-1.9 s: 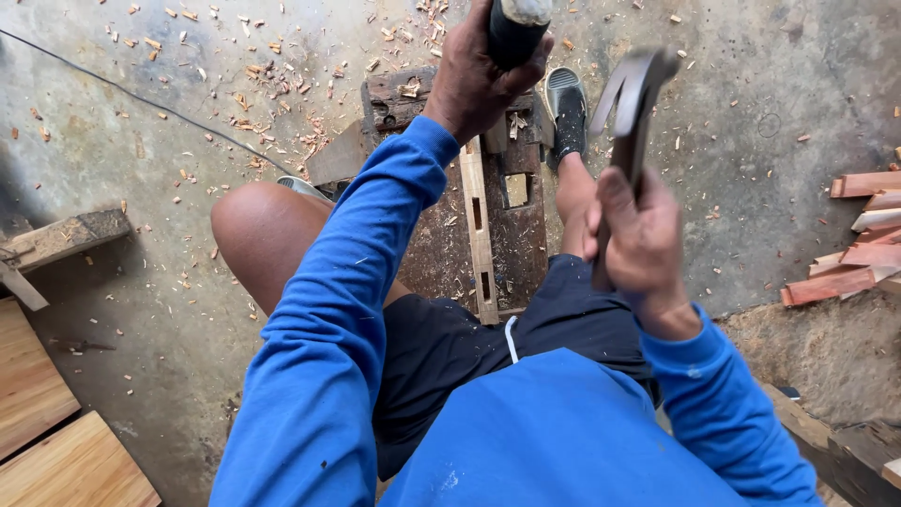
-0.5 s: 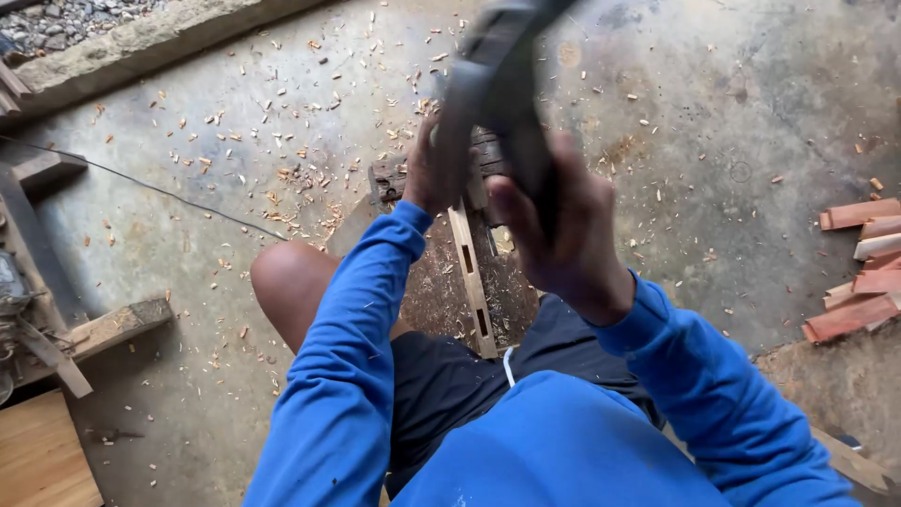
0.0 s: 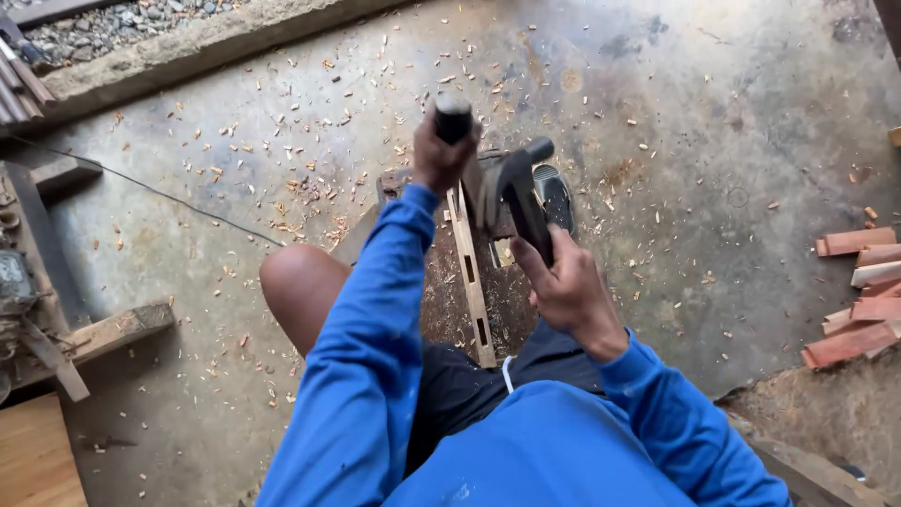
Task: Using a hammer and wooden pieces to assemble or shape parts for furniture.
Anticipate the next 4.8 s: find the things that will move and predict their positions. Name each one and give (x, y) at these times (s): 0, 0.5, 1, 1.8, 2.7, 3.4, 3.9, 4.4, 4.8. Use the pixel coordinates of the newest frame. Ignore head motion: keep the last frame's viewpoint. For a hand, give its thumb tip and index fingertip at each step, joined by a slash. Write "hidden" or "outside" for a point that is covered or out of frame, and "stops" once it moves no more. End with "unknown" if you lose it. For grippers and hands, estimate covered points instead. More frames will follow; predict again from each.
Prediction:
claw hammer: (524, 208) (536, 216) (562, 166) (494, 144) (549, 213) (572, 294) (532, 253) (478, 168) (502, 169)
black-handled chisel: (452, 130) (470, 149) (491, 155) (453, 163) (413, 108) (413, 148) (436, 165) (456, 172) (456, 160)
left hand: (476, 119)/(461, 108) (497, 150)/(481, 131) (510, 173)/(500, 132) (471, 180)/(466, 157) (436, 85)/(421, 81) (438, 132)/(427, 122) (463, 155)/(454, 151) (486, 166)/(464, 139) (491, 168)/(465, 138)
right hand: (515, 246)/(526, 247) (526, 249)/(535, 261) (546, 202)/(544, 212) (489, 206)/(509, 185) (534, 247)/(537, 257) (564, 305)/(556, 291) (522, 278)/(519, 243) (484, 202)/(507, 184) (494, 203)/(518, 191)

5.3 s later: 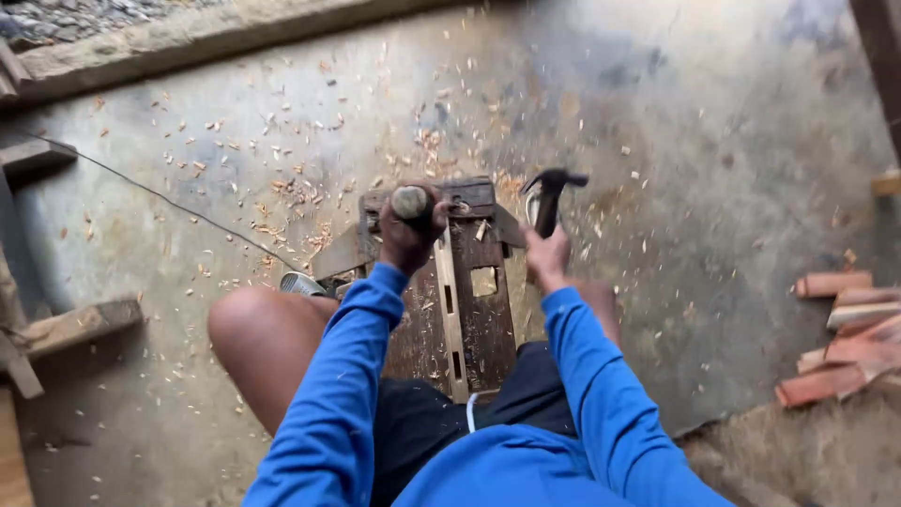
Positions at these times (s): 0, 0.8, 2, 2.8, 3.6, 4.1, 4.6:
claw hammer: (548, 208) (587, 302) (517, 226) (457, 223) (607, 246) (577, 116) (616, 121)
black-handled chisel: (412, 211) (401, 236) (420, 217) (440, 218) (425, 338) hidden hidden
wooden-handled chisel: (435, 249) (435, 249) (435, 249) (435, 249) (435, 249) (544, 143) (606, 82)
left hand: (443, 217)/(429, 209) (431, 224)/(420, 215) (445, 210)/(433, 201) (461, 212)/(438, 178) (428, 269)/(373, 249) unknown
right hand: (518, 234)/(529, 243) (562, 316)/(573, 315) (468, 273)/(477, 245) (454, 268)/(483, 252) (595, 260)/(607, 269) (570, 133)/(588, 124) (597, 138)/(617, 136)

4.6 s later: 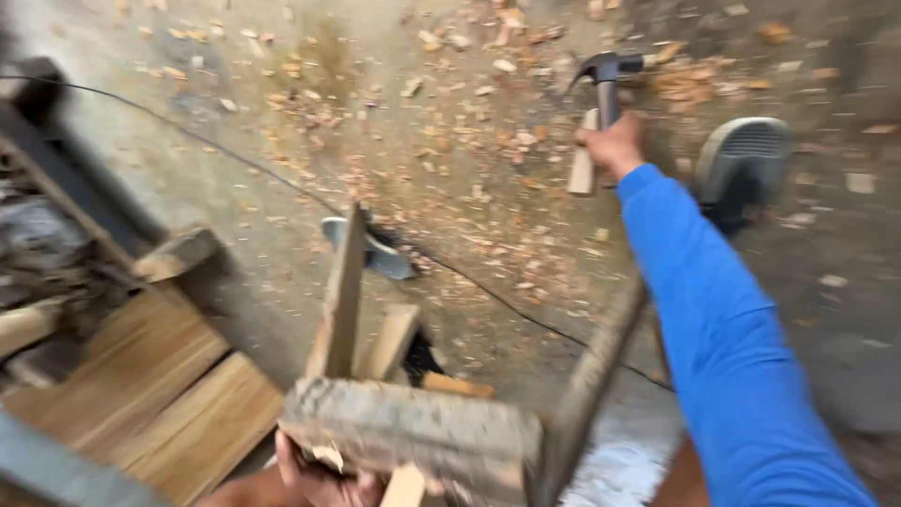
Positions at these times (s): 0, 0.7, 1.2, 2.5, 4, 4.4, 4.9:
claw hammer: (608, 101) (582, 379) (598, 495) outside outside outside outside
black-handled chisel: hidden (262, 482) outside outside stops
wooden-handled chisel: (584, 155) (552, 385) (558, 500) (325, 432) (506, 418) (519, 334) (481, 344)
left hand: (381, 489)/(305, 456) outside/(201, 414) outside outside (572, 473)/(532, 455) (579, 413)/(555, 368) (555, 432)/(515, 390)
right hand: (577, 136)/(608, 124) (569, 364)/(555, 353) outside/(564, 482) outside outside outside outside

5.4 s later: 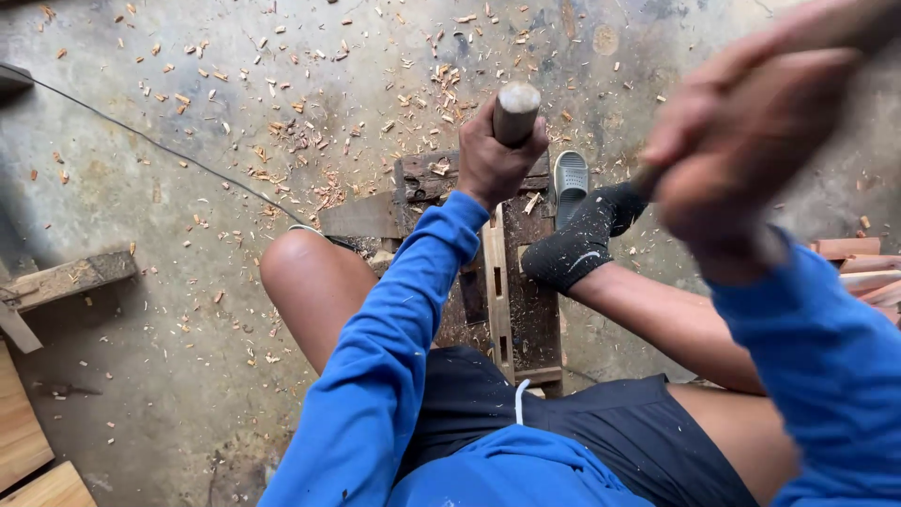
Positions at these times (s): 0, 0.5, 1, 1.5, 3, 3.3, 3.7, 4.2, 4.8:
claw hammer: (767, 77) (553, 105) (673, 169) (686, 203) outside (538, 109) (658, 117) (652, 71) (533, 108)
wooden-handled chisel: (514, 120) (511, 116) (512, 206) (511, 145) (504, 111) (503, 139) (477, 148) (492, 138) (494, 123)
left hand: (545, 125)/(531, 104) (543, 117)/(518, 90) (508, 180)/(533, 178) (545, 148)/(533, 129) (528, 115)/(509, 111) (534, 162)/(524, 148) (522, 153)/(510, 150) (523, 137)/(506, 123) (524, 127)/(508, 130)
right hand: (720, 118)/(687, 132) (564, 83)/(586, 105) (658, 197)/(642, 218) (678, 231)/(648, 233) outside (529, 120)/(558, 136) (650, 127)/(642, 150) (636, 101)/(634, 101) (529, 131)/(565, 126)

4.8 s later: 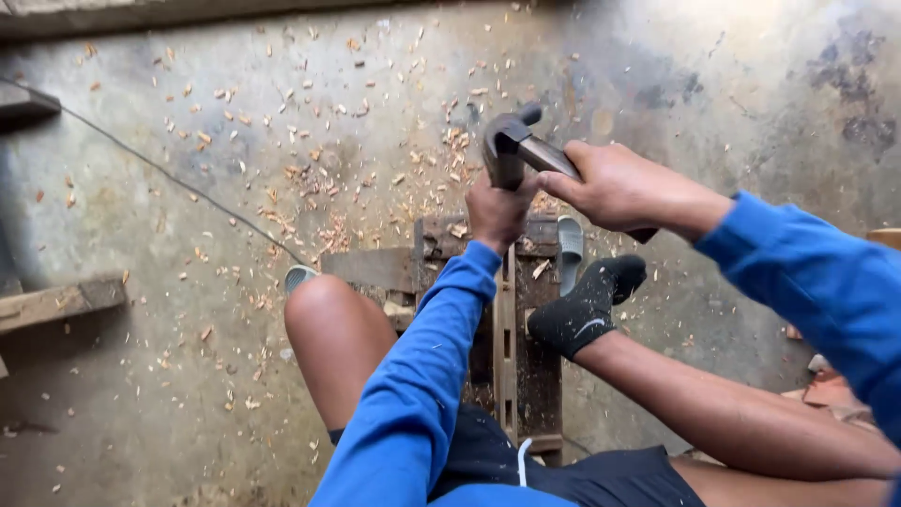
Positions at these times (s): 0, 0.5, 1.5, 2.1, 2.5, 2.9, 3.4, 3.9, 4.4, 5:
claw hammer: (549, 159) (569, 73) (644, 333) (597, 380) (586, 385) (582, 384) (744, 350) (606, 278) (616, 365) (607, 383)
wooden-handled chisel: (505, 169) (510, 168) (494, 245) (514, 232) (488, 196) (499, 203) (515, 230) (520, 204) (514, 295) (523, 345)
left hand: (534, 175)/(518, 176) (533, 172)/(514, 170) (541, 251)/(525, 232) (511, 244)/(515, 233) (540, 204)/(517, 192) (543, 210)/(520, 201) (551, 233)/(535, 218) (544, 222)/(531, 205) (551, 354)/(544, 348) (555, 389)/(557, 385)
right hand: (545, 179)/(576, 177) (556, 86)/(579, 104) (641, 346)/(621, 347) (591, 386)/(575, 391) (579, 394)/(563, 395) (574, 394)/(559, 392) (620, 372)/(626, 345) (577, 321)/(600, 301) (603, 387)/(590, 374) (593, 400)/(579, 398)

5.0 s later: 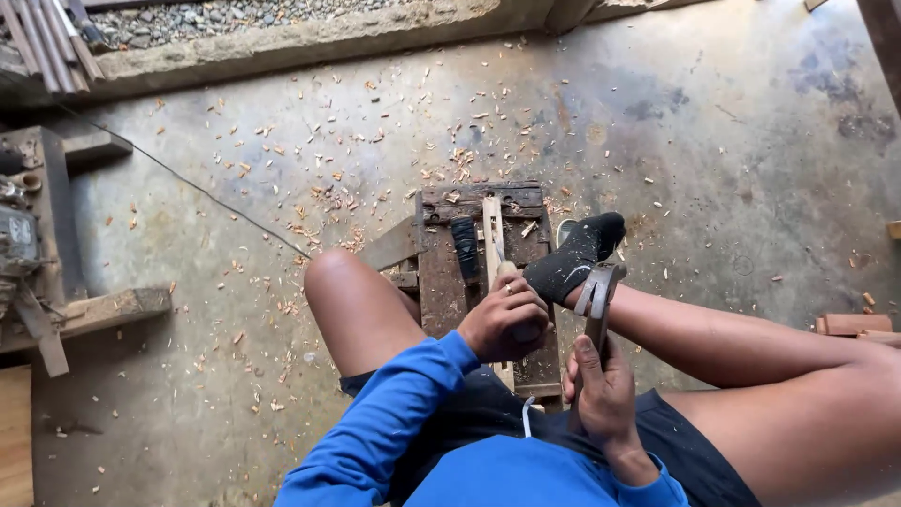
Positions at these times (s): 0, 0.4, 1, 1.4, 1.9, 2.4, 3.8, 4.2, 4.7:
claw hammer: (594, 327) (675, 389) (554, 346) (592, 362) (593, 373) (585, 362) (544, 326) (538, 338) (559, 392)
wooden-handled chisel: (514, 293) (516, 305) (522, 290) (535, 294) (514, 317) (503, 309) (511, 297) (513, 293) (528, 287)
left hand: (547, 333)/(545, 323) (547, 316)/(537, 303) (537, 289)/(541, 283) (540, 294)/(551, 283) (547, 329)/(535, 311) (523, 310)/(520, 280) (528, 289)/(523, 274) (510, 288)/(525, 272) (546, 288)/(538, 269)
right hand: (582, 340)/(572, 347) (608, 373)/(617, 349) (543, 367)/(562, 354) (572, 376)/(577, 376) (574, 391)/(573, 380) (566, 381)/(567, 380) (563, 368)/(575, 360) (557, 334)/(566, 327) (560, 412)/(575, 383)

